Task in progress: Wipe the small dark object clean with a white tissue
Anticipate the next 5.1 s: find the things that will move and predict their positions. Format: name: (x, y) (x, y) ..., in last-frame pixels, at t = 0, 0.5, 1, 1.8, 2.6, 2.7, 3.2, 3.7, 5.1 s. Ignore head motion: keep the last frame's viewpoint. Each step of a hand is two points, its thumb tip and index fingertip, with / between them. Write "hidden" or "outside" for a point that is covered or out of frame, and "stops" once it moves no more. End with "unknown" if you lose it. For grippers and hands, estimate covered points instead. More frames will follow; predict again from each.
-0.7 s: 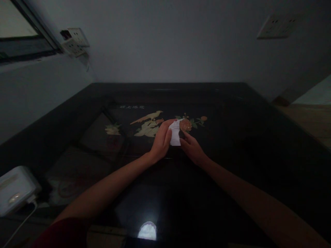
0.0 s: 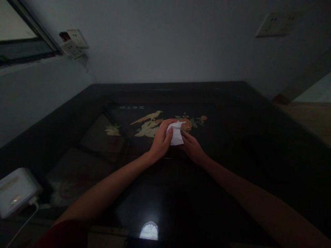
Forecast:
white tissue: (176, 133) (173, 128) (179, 134) (173, 131) (170, 125) (170, 126) (180, 138) (172, 128) (169, 126)
left hand: (172, 128)/(177, 122) (169, 123)/(175, 123) (175, 131)/(181, 124) (170, 126)/(175, 125) (165, 122)/(170, 128) (166, 122)/(170, 128) (178, 135)/(184, 131) (170, 123)/(174, 128) (163, 124)/(170, 126)
right hand: (179, 137)/(174, 131) (180, 139)/(174, 131) (178, 137)/(173, 131) (179, 138)/(174, 132) (181, 138)/(173, 133) (180, 138)/(172, 133) (178, 139)/(173, 139) (181, 137)/(173, 133) (180, 138)/(172, 133)

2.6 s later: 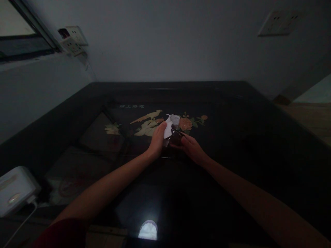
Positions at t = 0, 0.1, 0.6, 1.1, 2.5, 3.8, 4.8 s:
white tissue: (170, 125) (170, 125) (181, 138) (172, 128) (169, 125) (169, 126) hidden
left hand: (165, 121)/(170, 128) (166, 121)/(171, 128) (178, 135)/(184, 131) (170, 122)/(174, 127) (163, 123)/(170, 126) (167, 123)/(171, 128) unknown

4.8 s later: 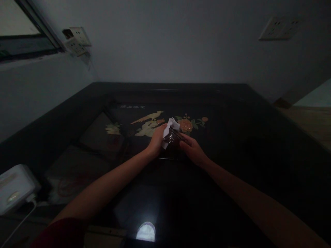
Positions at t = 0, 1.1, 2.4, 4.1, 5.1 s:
white tissue: hidden hidden (169, 129) (174, 133) (169, 128)

